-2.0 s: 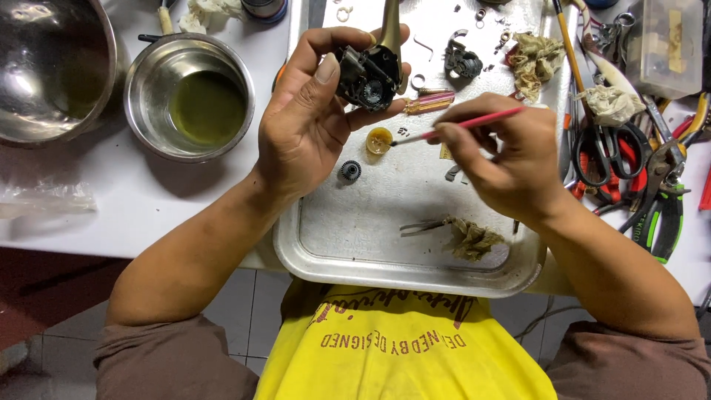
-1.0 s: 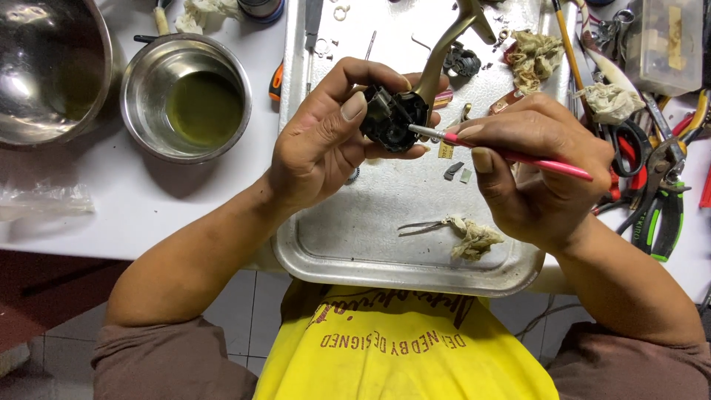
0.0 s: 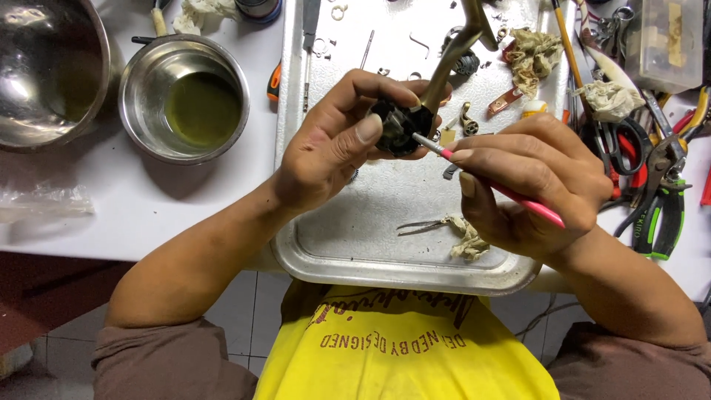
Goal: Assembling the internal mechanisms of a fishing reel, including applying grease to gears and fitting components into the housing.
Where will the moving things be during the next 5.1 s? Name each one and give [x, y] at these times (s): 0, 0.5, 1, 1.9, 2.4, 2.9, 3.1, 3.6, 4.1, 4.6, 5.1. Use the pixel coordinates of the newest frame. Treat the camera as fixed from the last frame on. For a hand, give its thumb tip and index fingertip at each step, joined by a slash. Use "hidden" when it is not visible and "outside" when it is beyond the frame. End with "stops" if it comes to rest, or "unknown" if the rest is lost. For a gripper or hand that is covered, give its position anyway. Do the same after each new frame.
black and gold fishing reel body: [404, 122] [405, 122] [406, 122] [406, 125] [414, 135] [411, 132] [412, 132] [411, 130] [359, 72] [371, 82] [376, 85]
small pink-handled brush: [485, 178] [493, 174] [484, 174] [498, 151] [509, 170] [494, 193] [483, 189] [486, 180] [437, 140] [422, 145] [421, 137]
left hand: [377, 127]/[407, 101] [377, 126]/[407, 101] [377, 124]/[404, 101] [371, 125]/[406, 102] [382, 135]/[415, 115] [378, 130]/[411, 110] [378, 131]/[410, 110] [377, 131]/[409, 109] [324, 74]/[351, 44] [336, 81]/[366, 54] [340, 84]/[372, 59]
right hand: [469, 170]/[463, 153] [474, 160]/[470, 154] [457, 164]/[466, 155] [479, 147]/[468, 136] [483, 158]/[469, 162] [478, 178]/[463, 174] [468, 182]/[454, 169] [471, 168]/[462, 165] [425, 141]/[419, 137] [409, 146]/[416, 142] [402, 143]/[417, 135]

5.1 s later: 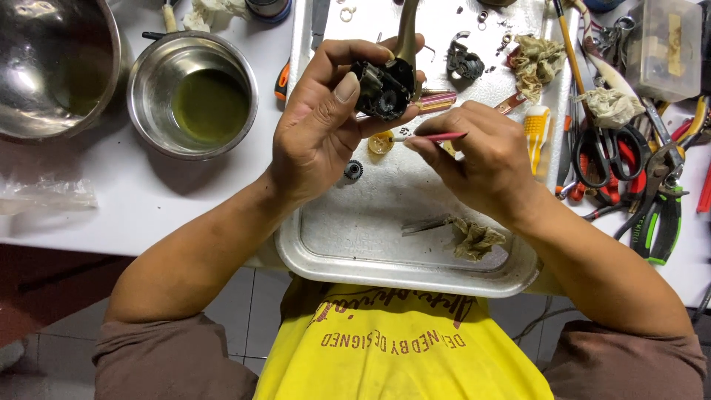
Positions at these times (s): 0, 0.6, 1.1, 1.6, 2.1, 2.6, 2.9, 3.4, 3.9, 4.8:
black and gold fishing reel body: [388, 84] [397, 99] [408, 117] [409, 117] [410, 118] [412, 118] [412, 120] [411, 119] stops
small pink-handled brush: [428, 138] [529, 135] [510, 148] [516, 150] [512, 155] [501, 164] [503, 153] [500, 168] [501, 170] [460, 201]
left hand: [354, 82]/[384, 60] [360, 98]/[391, 72] [374, 112]/[408, 95] [376, 112]/[410, 95] [381, 115]/[412, 98] [381, 116]/[413, 98] [381, 118]/[411, 100] [381, 117]/[412, 99] [380, 119]/[411, 99] [376, 111]/[408, 93]
right hand: [409, 143]/[423, 136] [517, 138]/[508, 128] [496, 145]/[488, 132] [501, 143]/[490, 140] [498, 151]/[495, 148] [479, 160]/[483, 149] [487, 146]/[480, 140] [480, 160]/[482, 149] [483, 161]/[483, 153] [440, 198]/[448, 179]

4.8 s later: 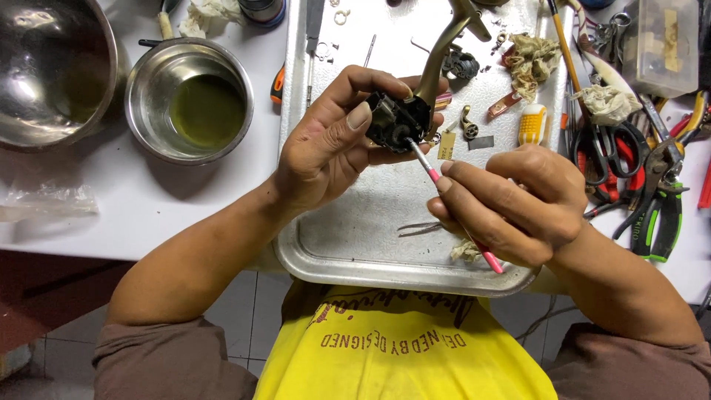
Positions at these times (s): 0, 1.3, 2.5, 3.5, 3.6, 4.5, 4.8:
black and gold fishing reel body: [401, 117] [404, 123] [402, 118] [375, 86] [375, 86] [380, 92] [379, 92]
small pink-handled brush: [453, 202] [496, 186] [494, 191] [416, 147] [416, 146] [419, 142] [472, 147]
left hand: [366, 114]/[399, 95] [374, 124]/[404, 102] [369, 117]/[401, 99] [341, 88]/[369, 60] [342, 90]/[371, 62] stops
right hand: [434, 199]/[441, 181] [474, 177]/[477, 162] [510, 193]/[478, 179] [405, 147]/[408, 141] [404, 146]/[409, 141] [403, 149]/[412, 139] [458, 144]/[452, 142]

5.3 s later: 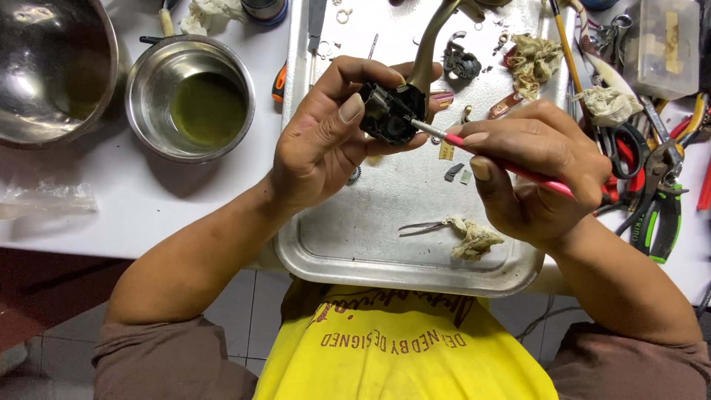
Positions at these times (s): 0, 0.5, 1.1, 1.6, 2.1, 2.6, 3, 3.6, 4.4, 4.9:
black and gold fishing reel body: [396, 109] [397, 110] [401, 112] [401, 113] [405, 118] stops
small pink-handled brush: [489, 157] [465, 183] [468, 194] [461, 193] [458, 198] [478, 190] [473, 191] [456, 196] [462, 207] [465, 194]
left hand: [360, 104]/[390, 85] [363, 108]/[393, 88] [368, 113]/[397, 90] [368, 112]/[400, 91] [377, 123]/[405, 98] [375, 125]/[406, 100] [372, 122]/[404, 96] [369, 116]/[401, 97] [372, 117]/[404, 96] [374, 118]/[405, 100]
right hand: [482, 156]/[475, 141] [445, 177]/[453, 164] [441, 196]/[458, 179] [433, 196]/[457, 171] [424, 195]/[458, 179] [452, 186]/[472, 172] [449, 185]/[460, 179] [432, 197]/[448, 176] [442, 206]/[450, 187] [442, 192]/[454, 173]

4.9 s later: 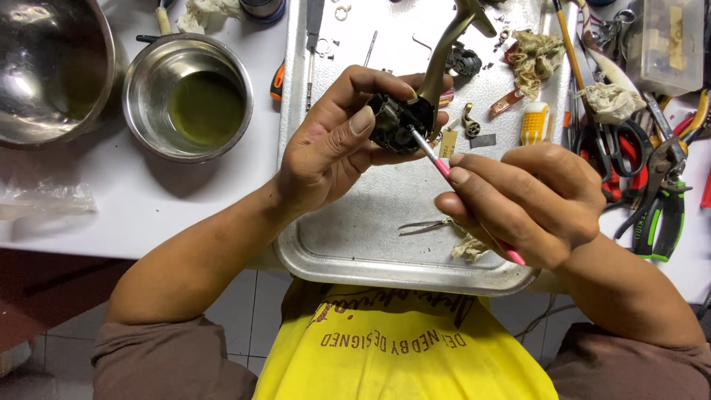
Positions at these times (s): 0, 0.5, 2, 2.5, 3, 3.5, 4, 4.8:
small pink-handled brush: [464, 194] [458, 201] [476, 192] [478, 194] [476, 192] [469, 190] [472, 186] [485, 189]
right hand: [442, 192]/[454, 173] [441, 200]/[444, 178] [457, 191]/[460, 178] [460, 194]/[463, 175] [458, 194]/[462, 176] [451, 191]/[455, 172] [456, 188]/[456, 172] [467, 185]/[469, 173]

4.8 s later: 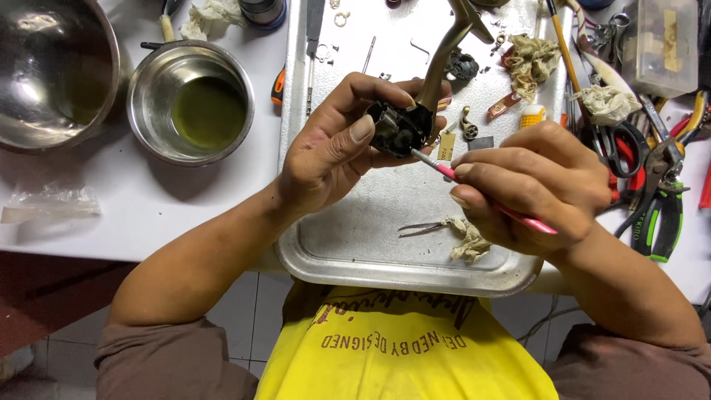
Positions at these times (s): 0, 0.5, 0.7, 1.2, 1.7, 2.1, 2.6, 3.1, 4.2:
black and gold fishing reel body: [403, 124] [404, 125] [404, 125] [404, 124] [404, 123] [403, 121] [399, 118] [402, 119] [366, 76]
small pink-handled brush: [480, 190] [471, 187] [481, 193] [476, 191] [479, 195] [482, 184] [450, 195] [469, 186] [522, 13]
left hand: [371, 126]/[402, 107] [373, 128]/[404, 108] [371, 128]/[404, 110] [372, 127]/[403, 105] [372, 127]/[403, 105] [373, 123]/[403, 105] [368, 115]/[400, 98] [371, 119]/[401, 100] [331, 65]/[361, 46]
right hand: [463, 186]/[465, 174] [451, 190]/[453, 172] [460, 184]/[462, 172] [457, 181]/[458, 175] [459, 189]/[462, 183] [462, 181]/[462, 169] [439, 202]/[436, 184] [462, 191]/[453, 172] [542, 91]/[509, 52]

